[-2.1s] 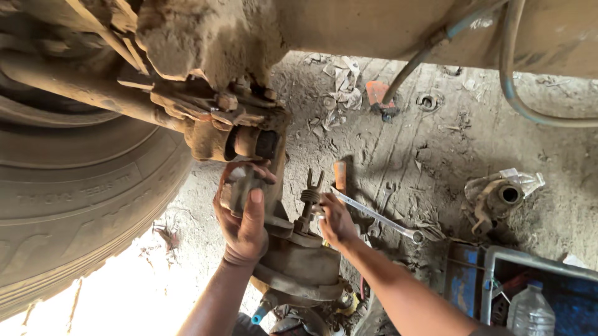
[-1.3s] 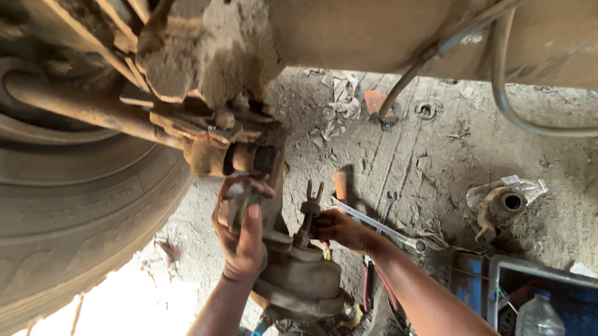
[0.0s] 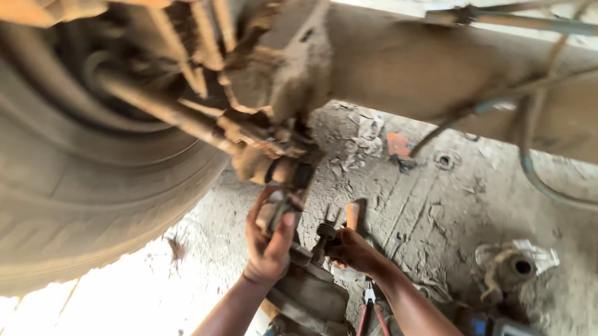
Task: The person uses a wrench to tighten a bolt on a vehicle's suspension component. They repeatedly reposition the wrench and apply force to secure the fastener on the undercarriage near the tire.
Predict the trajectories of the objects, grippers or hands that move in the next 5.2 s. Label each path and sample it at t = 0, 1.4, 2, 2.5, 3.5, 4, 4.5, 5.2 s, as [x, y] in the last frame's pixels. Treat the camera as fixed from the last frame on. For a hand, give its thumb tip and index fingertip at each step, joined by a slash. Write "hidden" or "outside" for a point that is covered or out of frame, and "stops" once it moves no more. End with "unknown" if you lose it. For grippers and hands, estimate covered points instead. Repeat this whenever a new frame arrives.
small dark metal pin: hidden hidden hidden hidden [447, 231] outside outside hidden
left hand: [292, 216]/[294, 200] [282, 222]/[279, 195] [283, 215]/[285, 196] [289, 221]/[287, 196] [258, 218]/[260, 191] unknown
right hand: [325, 250]/[330, 255] [323, 247]/[314, 236] [323, 249]/[315, 228] [320, 244]/[312, 230] [433, 228]/[437, 224] outside outside outside

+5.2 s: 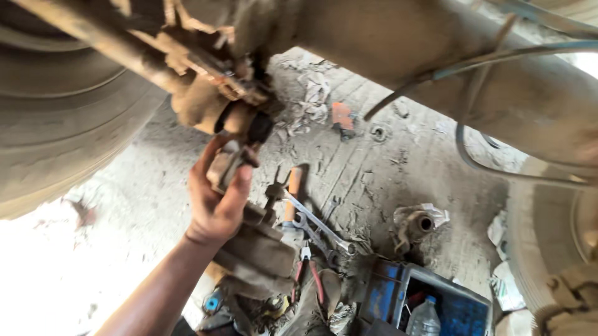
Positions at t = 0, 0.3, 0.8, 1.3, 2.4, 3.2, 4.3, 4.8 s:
large open-end steel wrench: [314, 235] [314, 235] [314, 235] [313, 233] [282, 216] [290, 225] [304, 233] [319, 226]
left hand: [244, 170]/[236, 140] [248, 170]/[245, 148] [252, 171]/[244, 145] [255, 174]/[244, 142] [258, 173]/[245, 140] [252, 172]/[231, 144] [250, 329]/[214, 214] [261, 279]/[207, 203]
right hand: [542, 171]/[545, 161] [324, 226]/[322, 221] [291, 199]/[290, 203] [311, 243]/[319, 233] [333, 236]/[343, 238] [282, 242]/[280, 218] [363, 237]/[362, 242] [353, 238]/[360, 231]

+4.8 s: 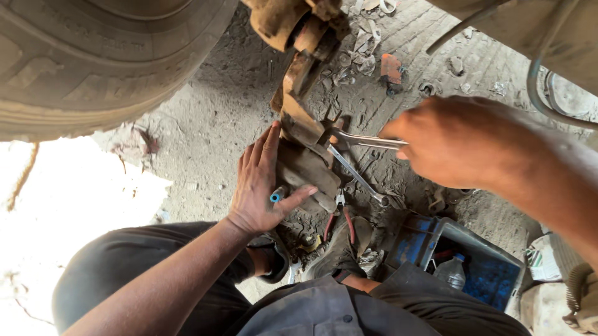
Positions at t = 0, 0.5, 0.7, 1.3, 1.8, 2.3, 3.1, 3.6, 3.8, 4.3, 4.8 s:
large open-end steel wrench: [374, 142] [358, 141] [361, 148] [345, 159] [364, 148] [358, 145] [336, 188] [340, 198] [366, 164] [347, 135] [357, 180]
left hand: [313, 191]/[269, 118] [311, 189]/[273, 120] [309, 188]/[272, 119] [313, 185]/[271, 117] [313, 183]/[269, 115] [312, 185]/[273, 119] [263, 187]/[242, 154] [289, 192]/[259, 137] [305, 184]/[271, 122] [308, 182]/[274, 116] [304, 187]/[274, 122]
right hand: [405, 156]/[412, 153] [402, 144]/[411, 152] [416, 160]/[399, 157] [347, 169]/[343, 166] [368, 169]/[365, 157] [407, 150]/[379, 140] [354, 187]/[342, 172] [363, 196]/[350, 180] [410, 179]/[390, 158] [409, 143]/[424, 124] [388, 205]/[385, 190]

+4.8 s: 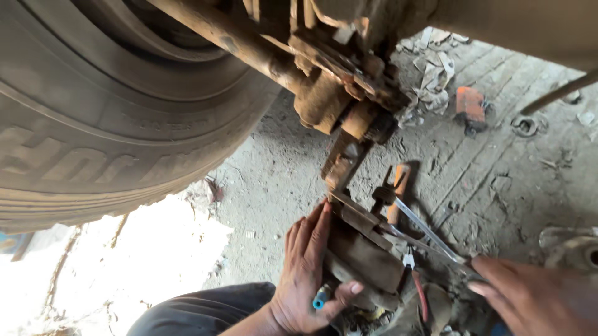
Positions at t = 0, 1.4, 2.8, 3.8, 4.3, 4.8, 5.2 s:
large open-end steel wrench: [430, 250] [415, 233] [435, 231] [418, 217] [444, 243] [443, 254] [425, 239]
right hand: [476, 293]/[471, 269] [499, 256]/[490, 251] [552, 271]/[473, 232] [421, 231]/[419, 233] [544, 281]/[476, 241] [460, 277]/[466, 256] [443, 268]/[461, 276]

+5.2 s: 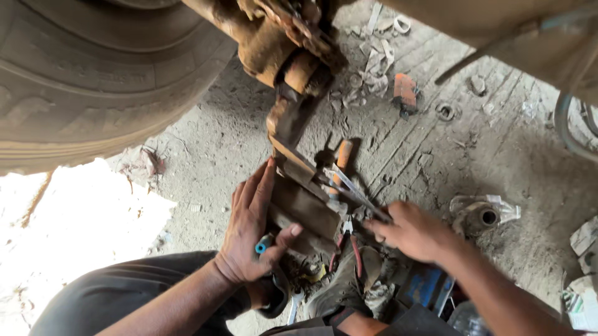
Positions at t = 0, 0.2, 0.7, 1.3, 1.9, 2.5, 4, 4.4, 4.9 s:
large open-end steel wrench: [360, 201] [353, 201] [329, 178] [383, 192] [373, 189] [350, 185] [375, 185] [367, 187] [372, 209]
left hand: [298, 230]/[268, 158] [295, 231]/[268, 160] [295, 231]/[268, 156] [300, 228]/[270, 153] [309, 229]/[275, 157] [296, 224]/[273, 160] [301, 214]/[277, 146] [302, 215]/[278, 148] [294, 224]/[275, 156]
right hand: [372, 224]/[387, 231] [361, 205]/[358, 206] [326, 164]/[328, 183] [430, 229]/[418, 197] [402, 212]/[395, 190] [345, 186]/[349, 168] [410, 215]/[392, 179] [401, 219]/[390, 187] [398, 238]/[407, 242]

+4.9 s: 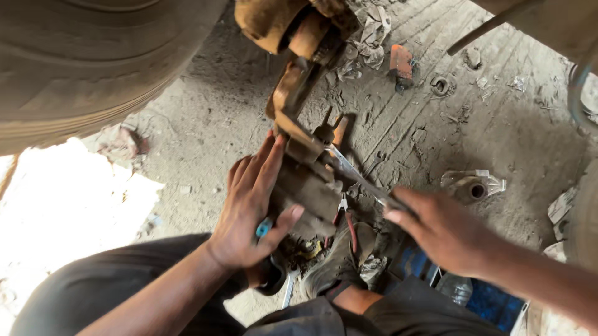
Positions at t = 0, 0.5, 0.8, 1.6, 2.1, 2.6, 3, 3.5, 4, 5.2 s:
large open-end steel wrench: [374, 190] [343, 187] [352, 165] [387, 176] [392, 171] [366, 169] [364, 192] [320, 177] [363, 177] [372, 176]
left hand: [297, 212]/[274, 137] [297, 214]/[276, 135] [302, 203]/[279, 127] [306, 201]/[284, 126] [305, 201]/[282, 128] [297, 209]/[275, 133] [297, 219]/[277, 146] [291, 221]/[268, 147] [298, 210]/[278, 135] [299, 212]/[278, 134]
right hand: [401, 220]/[409, 223] [313, 164]/[307, 152] [369, 168]/[352, 172] [421, 209]/[417, 180] [421, 206]/[418, 184] [383, 202]/[413, 203] [375, 228]/[379, 202] [308, 164]/[304, 163] [382, 211]/[378, 205] [391, 217]/[413, 213]

